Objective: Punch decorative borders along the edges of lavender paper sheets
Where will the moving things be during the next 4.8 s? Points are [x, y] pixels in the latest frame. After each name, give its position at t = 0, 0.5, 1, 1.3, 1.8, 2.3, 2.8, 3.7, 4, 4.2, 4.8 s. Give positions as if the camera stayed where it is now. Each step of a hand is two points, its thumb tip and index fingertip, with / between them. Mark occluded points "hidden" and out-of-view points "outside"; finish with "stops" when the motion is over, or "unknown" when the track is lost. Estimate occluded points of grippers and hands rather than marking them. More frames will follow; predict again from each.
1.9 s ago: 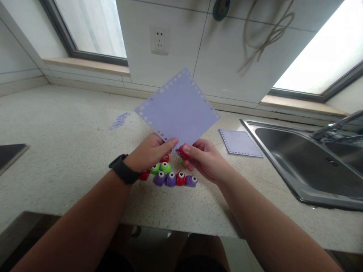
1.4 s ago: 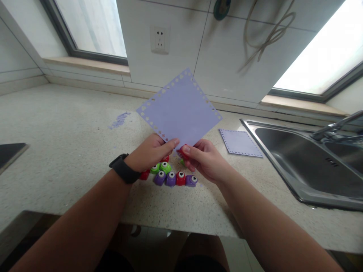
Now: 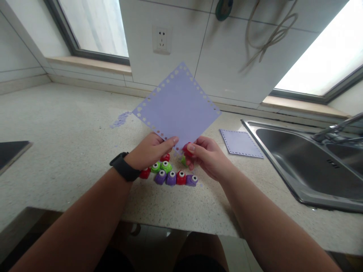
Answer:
lavender paper sheet with punched border: [178, 108] [175, 108] [170, 106] [178, 110] [182, 121] [193, 114] [193, 114] [169, 105] [170, 105] [170, 104] [164, 97]
red craft punch: [189, 150] [196, 142] [193, 147] [191, 150] [189, 154] stops
green craft punch: [184, 160] [184, 160] [184, 160] [184, 160] [184, 160] [184, 160] [184, 160] [184, 160] [181, 168] [181, 168] [223, 117]
left hand: [178, 138]/[170, 151] [177, 138]/[166, 150] [174, 136]/[172, 149] [171, 135]/[170, 150] [166, 137]/[164, 148] [167, 132]/[171, 141] [170, 134]/[171, 145] [168, 126]/[167, 136] [170, 126]/[167, 138] [172, 126]/[168, 139] [175, 130]/[170, 149]
right hand: [186, 146]/[188, 150] [194, 134]/[193, 143] [189, 143]/[194, 145] [189, 150]/[192, 153] [208, 135]/[203, 134] [210, 129]/[208, 130] [209, 129]/[208, 131] [187, 156]/[191, 158] [187, 171]/[181, 166] [187, 173]/[181, 166] [214, 129]/[221, 121]

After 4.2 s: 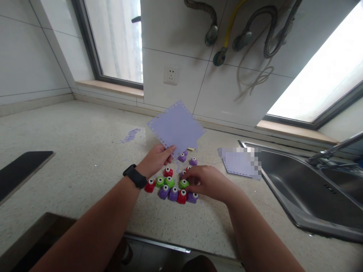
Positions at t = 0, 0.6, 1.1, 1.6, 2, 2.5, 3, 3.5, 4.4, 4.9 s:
lavender paper sheet with punched border: [176, 128] [172, 123] [163, 128] [158, 132] [158, 134] [172, 129] [178, 129] [180, 130] [184, 135] [185, 134]
green craft punch: [184, 184] [213, 147] [234, 147] [222, 160] [218, 160] [210, 157] [199, 158] [194, 158] [188, 163] [187, 164]
left hand: [177, 146]/[172, 157] [180, 150]/[174, 166] [181, 152]/[173, 167] [177, 153]/[173, 166] [177, 154]/[173, 167] [181, 154]/[174, 170] [179, 155]/[171, 169] [180, 154]/[171, 167] [182, 156]/[178, 166] [182, 157]/[180, 166]
right hand: [188, 190]/[182, 182] [211, 152]/[217, 145] [227, 159]/[240, 148] [209, 171]/[226, 157] [204, 172]/[222, 157] [203, 166]/[208, 154] [198, 158]/[198, 156] [193, 158]/[192, 158] [188, 161]/[186, 163] [187, 162]/[185, 163]

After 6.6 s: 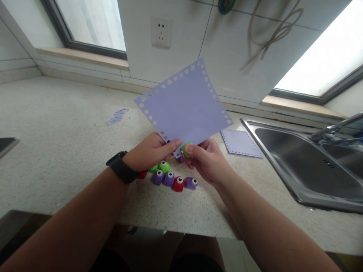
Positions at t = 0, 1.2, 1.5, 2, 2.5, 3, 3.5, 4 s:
lavender paper sheet with punched border: [184, 106] [166, 97] [171, 103] [184, 120] [193, 114] [192, 113] [175, 106] [168, 103]
green craft punch: [187, 150] [190, 161] [187, 165] stops
left hand: [181, 142]/[173, 154] [171, 127]/[167, 145] [173, 131]/[167, 144] [175, 141]/[177, 144] [167, 125]/[168, 134] [171, 127]/[170, 135] [168, 124]/[166, 129] [168, 123]/[166, 126]
right hand: [183, 148]/[185, 152] [190, 165]/[189, 161] [188, 165]/[188, 165] [211, 127]/[208, 132] [213, 126]/[212, 128] [213, 127]/[212, 127] [195, 139]/[192, 136] [193, 143]/[192, 141]

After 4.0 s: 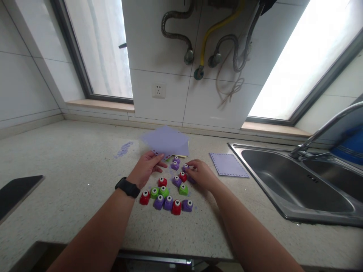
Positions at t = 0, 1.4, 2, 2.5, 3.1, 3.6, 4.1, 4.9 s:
lavender paper sheet with punched border: [164, 141] [167, 146] [168, 145] [179, 151] [169, 170] [177, 165] [178, 157] [162, 148]
purple craft punch: [159, 202] [159, 202] [163, 186] hidden hidden hidden hidden [202, 151]
left hand: [165, 155]/[163, 156] [166, 155]/[165, 152] [164, 152]/[164, 151] [173, 160]/[174, 160] [150, 144]/[169, 156] [153, 147]/[158, 144] [168, 164]/[172, 163] [158, 152]/[158, 151]
right hand: [186, 169]/[186, 166] [164, 196]/[163, 189] [165, 194]/[164, 183] [185, 158]/[186, 162] [189, 166]/[180, 158] [192, 162]/[187, 157] [187, 168]/[191, 172] [201, 150]/[199, 147]

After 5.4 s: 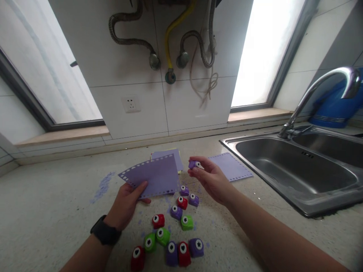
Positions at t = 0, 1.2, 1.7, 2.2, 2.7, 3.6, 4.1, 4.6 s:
lavender paper sheet with punched border: [153, 177] [152, 185] [151, 185] [150, 184] [151, 184] [154, 179] [161, 182] [161, 182]
purple craft punch: [195, 165] [194, 178] [192, 179] [191, 177] [191, 177] [188, 178] [187, 177] [185, 182]
left hand: [148, 182]/[150, 179] [146, 187]/[149, 183] [146, 186]/[148, 183] [147, 186]/[147, 187] [148, 186]/[148, 185] [149, 187]/[147, 193] [153, 189]/[150, 189] [153, 189]/[153, 185]
right hand: [194, 169]/[191, 160] [190, 189]/[193, 172] [188, 190]/[190, 173] [187, 190]/[189, 172] [186, 188]/[189, 172] [183, 189]/[184, 174] [186, 175]/[186, 180] [182, 180]/[186, 187]

